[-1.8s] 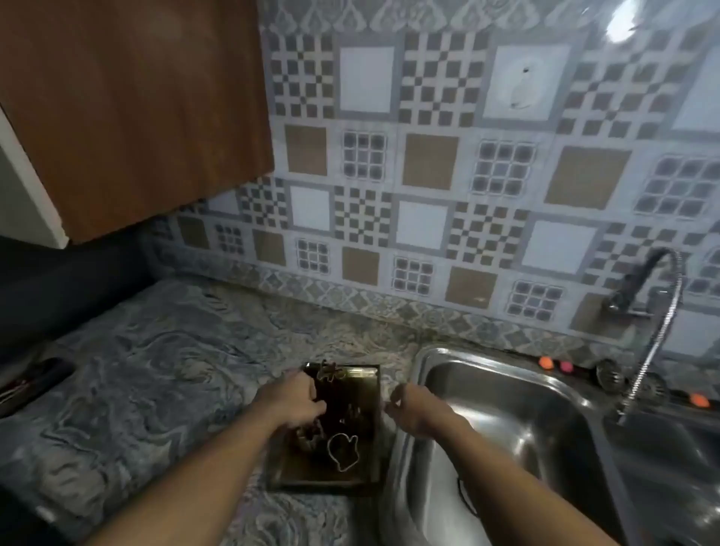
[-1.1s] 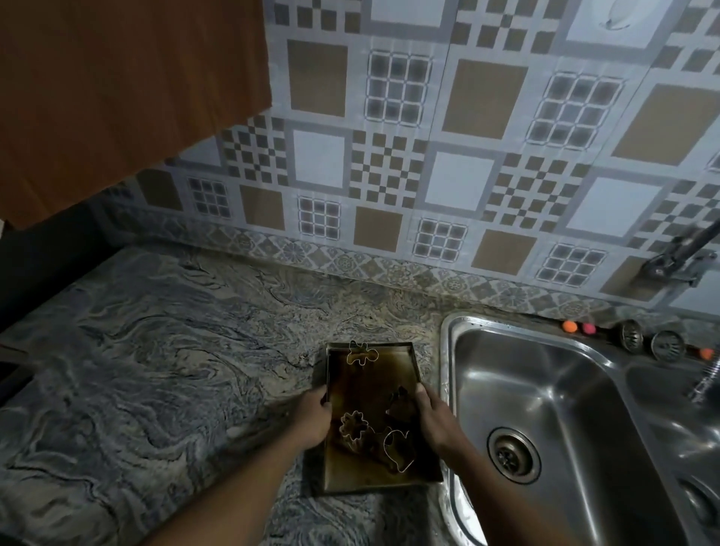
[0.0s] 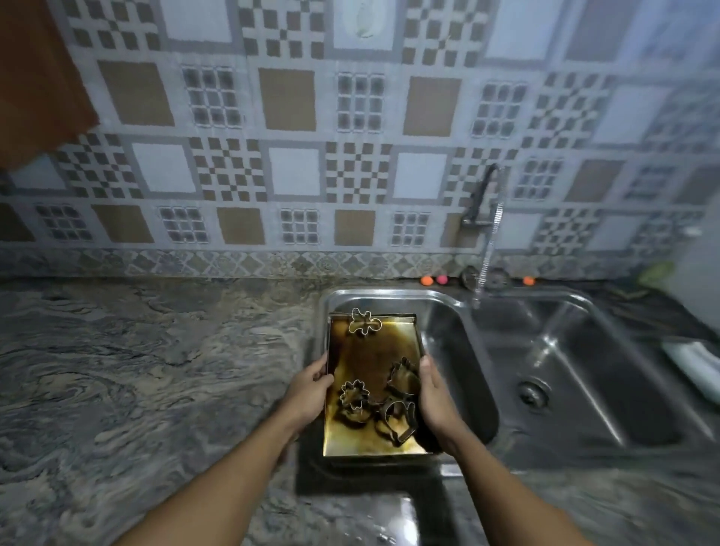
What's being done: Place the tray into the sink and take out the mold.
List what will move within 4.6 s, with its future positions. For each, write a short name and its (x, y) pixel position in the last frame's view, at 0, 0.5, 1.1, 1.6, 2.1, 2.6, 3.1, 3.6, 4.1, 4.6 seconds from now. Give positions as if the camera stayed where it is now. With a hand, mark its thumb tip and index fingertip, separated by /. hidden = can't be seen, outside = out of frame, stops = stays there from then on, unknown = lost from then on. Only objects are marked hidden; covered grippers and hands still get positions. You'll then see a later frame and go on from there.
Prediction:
stained metal baking tray: (375, 384) (594, 418) (607, 363) (556, 366) (534, 381) stops
bunch of metal cookie cutter molds: (380, 396) (599, 434) (613, 374) (561, 377) (542, 396) (544, 393) (533, 384) (526, 365) (524, 370) (523, 373)
left hand: (331, 372)/(328, 348) (539, 400)/(535, 371) (567, 349)/(557, 333) (524, 363)/(512, 346) (506, 382)/(498, 362) (554, 404)/(529, 366) (537, 385)/(519, 367) (525, 360)/(512, 341) (524, 366)/(510, 346) (527, 376)/(511, 361)
right hand: (425, 357)/(420, 346) (665, 400)/(646, 387) (658, 344)/(647, 335) (594, 342)/(583, 343) (574, 357)/(563, 365) (571, 399)/(550, 352) (561, 399)/(543, 361) (556, 392)/(540, 347) (547, 378)/(536, 350) (549, 377)/(555, 372)

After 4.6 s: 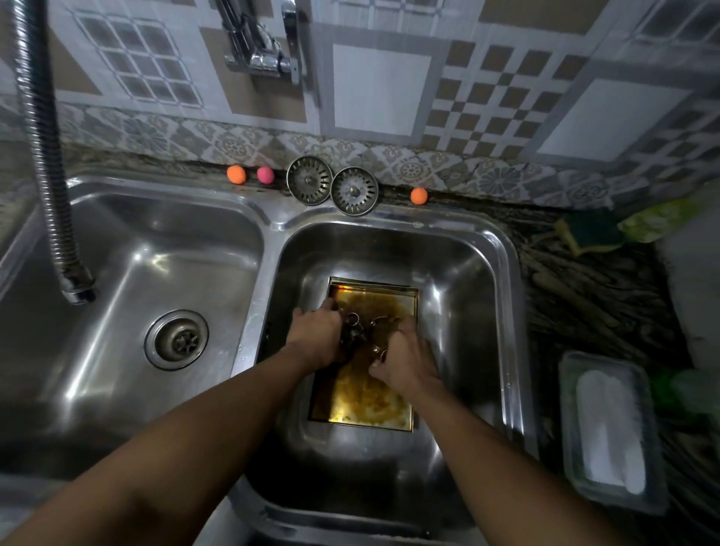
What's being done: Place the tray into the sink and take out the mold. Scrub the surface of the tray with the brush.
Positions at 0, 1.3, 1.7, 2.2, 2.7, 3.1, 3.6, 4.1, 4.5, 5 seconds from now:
stained metal baking tray: (367, 353) (367, 353) (369, 356) (370, 336) (389, 286) (403, 240) (403, 226) (378, 226) (396, 235) (386, 278)
bunch of metal cookie cutter molds: (364, 337) (375, 451) (374, 442) stops
white scrub brush with green bristles: (610, 430) (610, 430) (610, 430) (610, 430) (610, 430) (610, 430) (610, 430) (594, 424) (609, 411) (513, 278)
left hand: (346, 353)/(341, 323) (361, 438)/(350, 425) (316, 383)/(323, 367) (312, 367)/(319, 361) (315, 323)/(316, 309) (308, 293)/(332, 259) (322, 292)/(342, 265) (330, 301)/(344, 268) (326, 306)/(350, 269) (318, 311)/(352, 278)
right hand: (373, 363)/(390, 354) (397, 452)/(401, 454) (413, 397)/(413, 396) (420, 376)/(417, 376) (436, 334)/(439, 337) (454, 302)/(459, 309) (476, 304)/(485, 299) (606, 424)/(628, 404) (643, 427)/(644, 404) (547, 275)/(561, 235)

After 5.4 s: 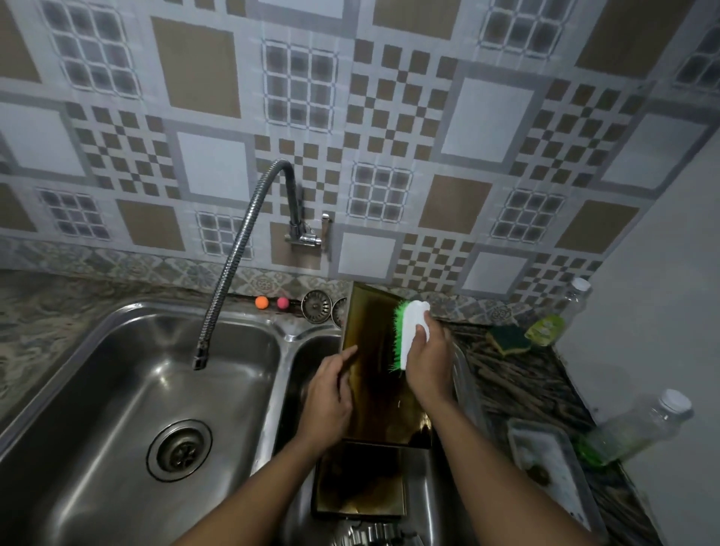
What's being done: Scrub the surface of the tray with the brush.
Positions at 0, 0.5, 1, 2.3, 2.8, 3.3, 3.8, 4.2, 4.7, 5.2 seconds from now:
stained metal baking tray: (382, 369) (378, 367) (367, 354) (365, 324) (378, 323) (382, 311) (394, 356) (367, 341) (372, 334) (366, 343)
white scrub brush with green bristles: (411, 335) (409, 336) (391, 351) (394, 373) (406, 377) (387, 397) (413, 315) (385, 360) (381, 373) (436, 357)
left hand: (343, 375)/(355, 344) (342, 370)/(353, 337) (341, 351)/(335, 324) (341, 347)/(339, 300) (343, 355)/(349, 307) (344, 350)/(351, 301) (368, 356)/(356, 319) (344, 343)/(331, 315) (356, 338)/(337, 307) (337, 363)/(326, 316)
right hand: (422, 325)/(426, 310) (419, 327)/(425, 308) (402, 340)/(405, 317) (406, 366)/(410, 344) (418, 365)/(420, 343) (399, 377)/(396, 356) (425, 303)/(432, 283) (398, 348)/(399, 325) (392, 367)/(395, 341) (436, 350)/(425, 343)

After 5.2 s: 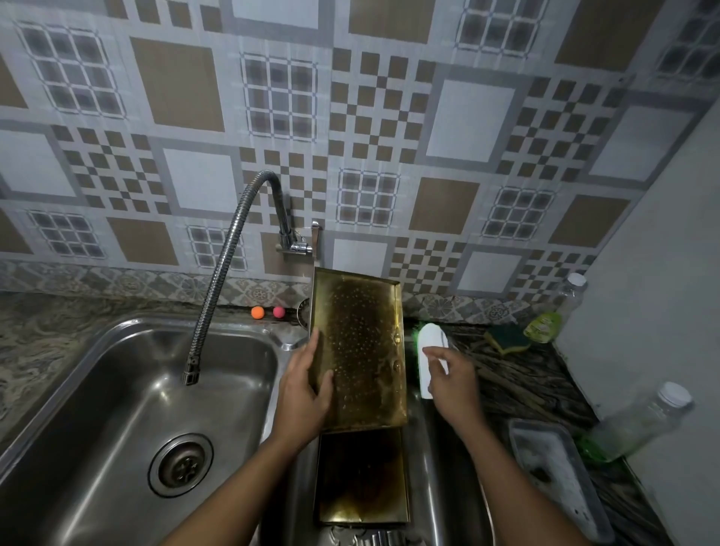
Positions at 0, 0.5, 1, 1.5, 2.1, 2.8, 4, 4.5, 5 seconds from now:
stained metal baking tray: (359, 350) (378, 347) (369, 362) (373, 386) (368, 387) (365, 382) (376, 379) (359, 360) (371, 367)
white scrub brush with green bristles: (431, 360) (433, 374) (392, 367) (380, 366) (389, 372) (379, 366) (426, 383) (361, 390) (401, 383)
left hand: (331, 371)/(317, 324) (354, 363)/(349, 325) (375, 359)/(371, 327) (353, 368)/(346, 327) (341, 356)/(338, 323) (331, 346)/(332, 324) (347, 349)/(345, 319) (326, 334)/(334, 317) (380, 363)/(380, 335)
right hand: (431, 353)/(419, 347) (418, 368)/(415, 365) (377, 389)/(374, 378) (396, 353)/(395, 334) (405, 356)/(404, 340) (394, 349)/(396, 333) (437, 375)/(436, 359) (377, 376)/(376, 350) (373, 436)/(378, 389)

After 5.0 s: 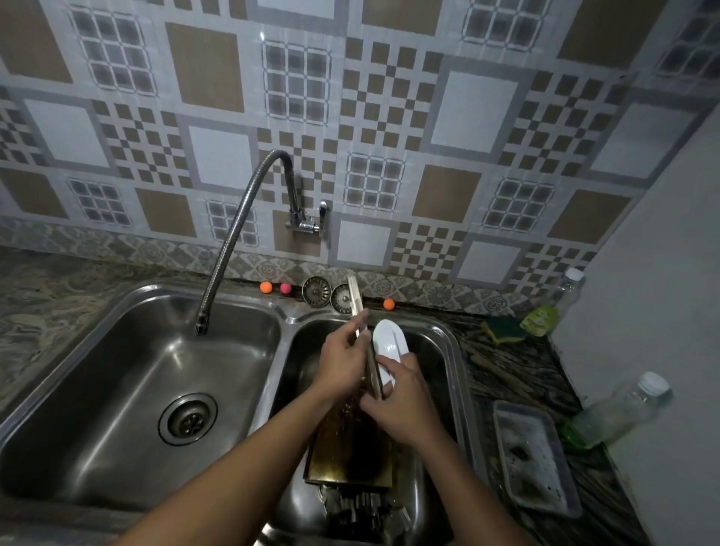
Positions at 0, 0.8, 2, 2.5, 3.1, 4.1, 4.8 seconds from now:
stained metal baking tray: (364, 338) (300, 356) (175, 422) stops
stained metal baking tray: (350, 445) (350, 445) (350, 445) (350, 445) (358, 426) (363, 418) (364, 420)
white scrub brush with green bristles: (389, 351) (349, 363) (217, 413) (252, 354) (503, 408) (520, 437) (520, 434)
left hand: (371, 331)/(374, 307) (241, 383)/(253, 365) (120, 430)/(126, 431) (214, 375)/(222, 361) (338, 428)/(337, 429) (311, 432)/(314, 427) (321, 413)/(322, 409)
right hand: (359, 395)/(369, 356) (317, 388)/(326, 361) (202, 427)/(202, 417) (255, 370)/(245, 361) (507, 414)/(510, 393) (526, 431)/(525, 421) (523, 426)/(525, 422)

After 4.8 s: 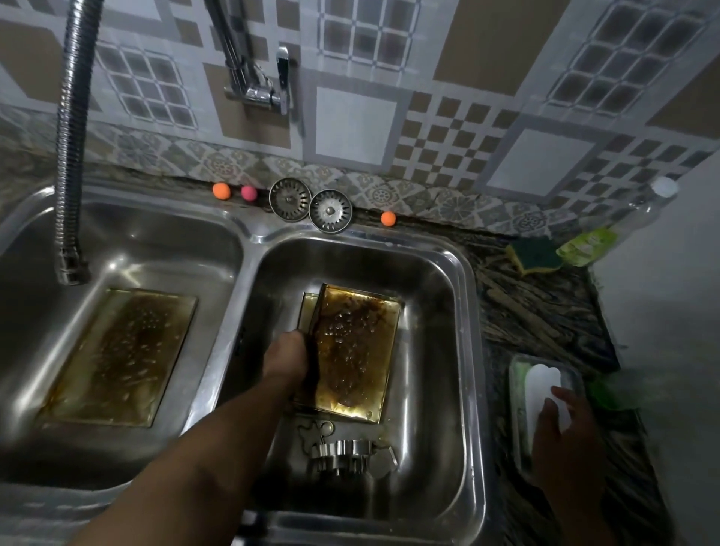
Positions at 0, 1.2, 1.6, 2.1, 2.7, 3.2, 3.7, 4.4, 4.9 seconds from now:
stained metal baking tray: (352, 353) (353, 342) (355, 342) (350, 332) (354, 346) (345, 338) (343, 342) (343, 328) (353, 313)
white scrub brush with green bristles: (543, 403) (545, 402) (545, 406) (545, 407) (547, 414) (544, 400) (543, 401) (546, 405) (569, 382)
left hand: (299, 350)/(301, 345) (391, 356)/(386, 357) (388, 356)/(382, 354) (365, 341)/(368, 330) (377, 331)/(362, 306) (378, 283)/(376, 261) (365, 283)/(375, 273) (338, 289)/(367, 262) (312, 277)/(345, 221)
right hand: (551, 400)/(550, 386) (550, 401)/(551, 389) (551, 399)/(550, 388) (553, 401)/(552, 388) (553, 413)/(554, 400) (545, 398)/(549, 389) (545, 399)/(548, 390) (547, 409)/(553, 396) (581, 378)/(581, 362)

